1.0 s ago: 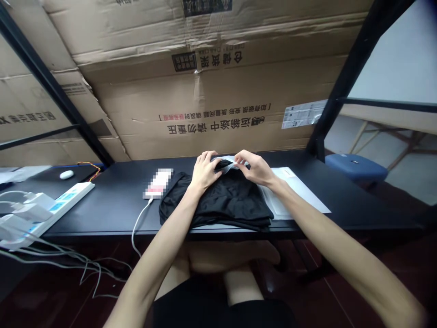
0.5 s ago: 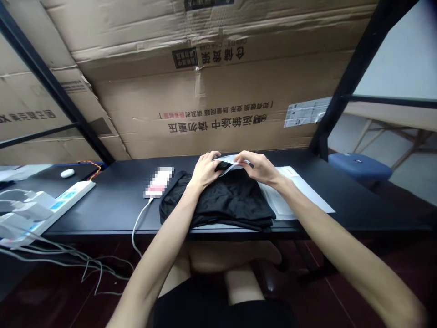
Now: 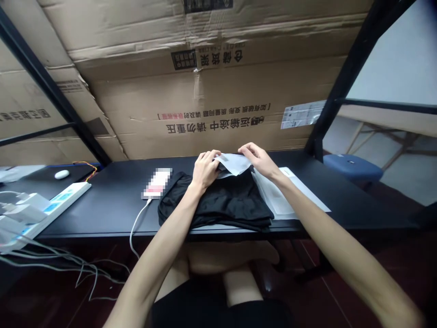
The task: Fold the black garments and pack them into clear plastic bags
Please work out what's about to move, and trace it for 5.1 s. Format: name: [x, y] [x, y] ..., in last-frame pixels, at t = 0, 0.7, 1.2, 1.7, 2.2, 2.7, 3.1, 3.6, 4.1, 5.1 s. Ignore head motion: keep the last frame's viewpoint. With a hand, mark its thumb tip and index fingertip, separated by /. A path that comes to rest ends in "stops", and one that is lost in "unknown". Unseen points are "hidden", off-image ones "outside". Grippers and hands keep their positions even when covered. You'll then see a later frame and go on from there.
black garment: [223, 171] [230, 170] [231, 161] [229, 159] [229, 160] [230, 163] [227, 176] [225, 182] [224, 183] [214, 182]
clear plastic bag: [234, 163] [249, 163] [290, 179] [285, 191] [296, 189] stops
left hand: [219, 166]/[223, 161] [222, 168]/[234, 163] [218, 165]/[226, 156] [216, 166]/[223, 155] [217, 166]/[223, 155] [232, 168]/[231, 161] unknown
right hand: [241, 151]/[239, 154] [249, 154]/[249, 156] [296, 163]/[295, 165] [283, 171]/[286, 167] [234, 158]/[234, 159] [231, 157]/[231, 157] [248, 168]/[247, 165] [244, 175]/[240, 173] [244, 175]/[239, 173] [248, 173]/[246, 169]

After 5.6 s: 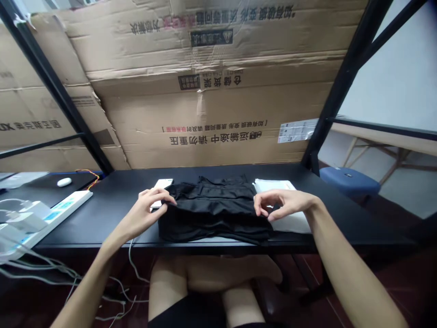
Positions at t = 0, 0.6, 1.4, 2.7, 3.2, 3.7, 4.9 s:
black garment: [215, 200] [215, 205] [224, 205] [220, 209] stops
left hand: [167, 203]/[174, 206] [175, 205]/[178, 206] [201, 189]/[201, 193] [211, 182]/[212, 177] [211, 182]/[210, 177] [208, 182]/[210, 176] [207, 183]/[210, 174]
right hand: [270, 223]/[259, 216] [254, 194]/[251, 191] [254, 187]/[252, 188] [223, 186]/[229, 176] [226, 186]/[229, 177] [231, 182]/[233, 175] [233, 183]/[235, 174]

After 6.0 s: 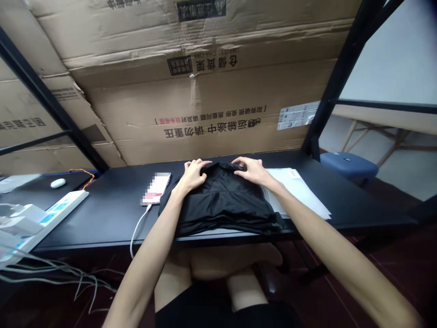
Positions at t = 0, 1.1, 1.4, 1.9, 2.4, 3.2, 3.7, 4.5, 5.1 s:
black garment: [223, 194] [223, 198] [220, 200] [217, 199] [214, 201] [215, 188] [213, 184] [215, 185] [210, 186]
left hand: [203, 174]/[212, 163] [210, 181]/[211, 185] [208, 181]/[211, 185] [202, 198]/[198, 202] [170, 217]/[178, 212] [169, 191]/[170, 192] [178, 172]/[179, 174] [203, 173]/[206, 175] [196, 173]/[196, 178]
right hand: [236, 172]/[232, 165] [232, 185]/[241, 189] [228, 191]/[237, 192] [244, 224]/[243, 209] [263, 218]/[263, 216] [262, 193]/[266, 195] [250, 166]/[252, 168] [226, 178]/[226, 178] [228, 179]/[226, 179]

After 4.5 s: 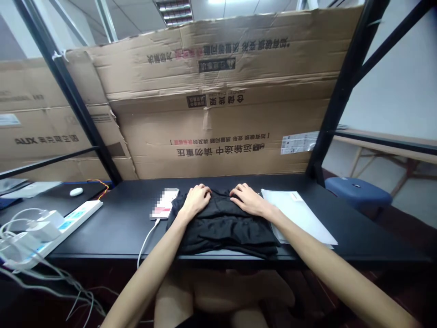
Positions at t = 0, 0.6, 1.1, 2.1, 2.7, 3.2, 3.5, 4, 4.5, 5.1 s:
black garment: [220, 204] [216, 205] [210, 204] [205, 207] [219, 206] [236, 205] [235, 210] [223, 208] [221, 205] [234, 206]
left hand: [209, 192]/[212, 194] [203, 192]/[203, 196] [194, 187]/[194, 190] [182, 211]/[180, 206] [209, 203]/[207, 190] [228, 221]/[233, 214] [224, 218]/[231, 214] [209, 201]/[204, 213] [201, 199]/[196, 198] [226, 210]/[226, 194]
right hand: [231, 198]/[231, 198] [233, 199]/[231, 199] [234, 199]/[231, 199] [214, 212]/[205, 199] [217, 214]/[207, 212] [235, 189]/[232, 192] [229, 204]/[229, 206] [230, 208]/[227, 210] [230, 206]/[227, 207] [236, 201]/[234, 205]

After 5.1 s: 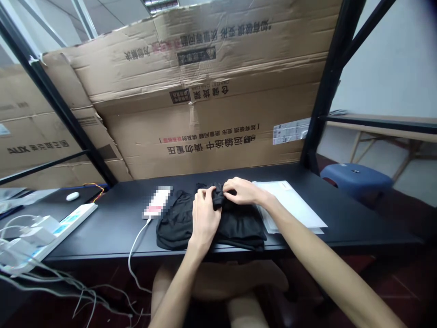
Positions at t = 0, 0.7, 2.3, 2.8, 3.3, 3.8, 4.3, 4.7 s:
left hand: [215, 204]/[215, 188] [222, 212]/[228, 196] unknown
right hand: [225, 194]/[224, 199] [226, 186]/[222, 186] unknown

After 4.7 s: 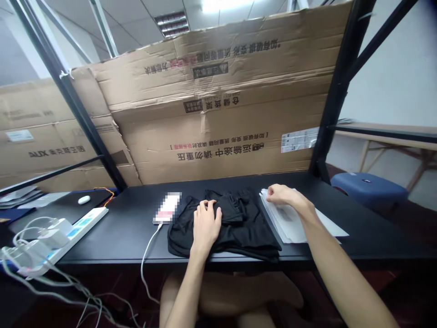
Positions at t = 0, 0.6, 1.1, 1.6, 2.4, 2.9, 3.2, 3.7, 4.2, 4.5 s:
black garment: [228, 208] [231, 212] [231, 212] [229, 210] [229, 207] [228, 204] [229, 205] [239, 197] [242, 201] [243, 202]
clear plastic bag: [296, 211] [235, 186] [232, 183] [233, 187] [226, 188] [225, 186] [225, 183] [220, 189] [215, 189] [225, 187]
left hand: [217, 209]/[216, 203] [235, 187]/[237, 184] [228, 189]/[233, 190] [222, 194]/[228, 190] [223, 196]/[227, 193] [221, 195]/[225, 190] [219, 192]/[224, 188] [219, 195]/[225, 190] [226, 200]/[229, 199] [222, 191]/[225, 195]
right hand: [270, 200]/[269, 199] [238, 189]/[235, 189] [234, 190]/[231, 191] [235, 220]/[232, 223] [225, 215]/[226, 211] [226, 195]/[227, 195] [224, 200]/[223, 195] [241, 192]/[237, 188] [240, 195]/[237, 194] [236, 195]/[232, 195]

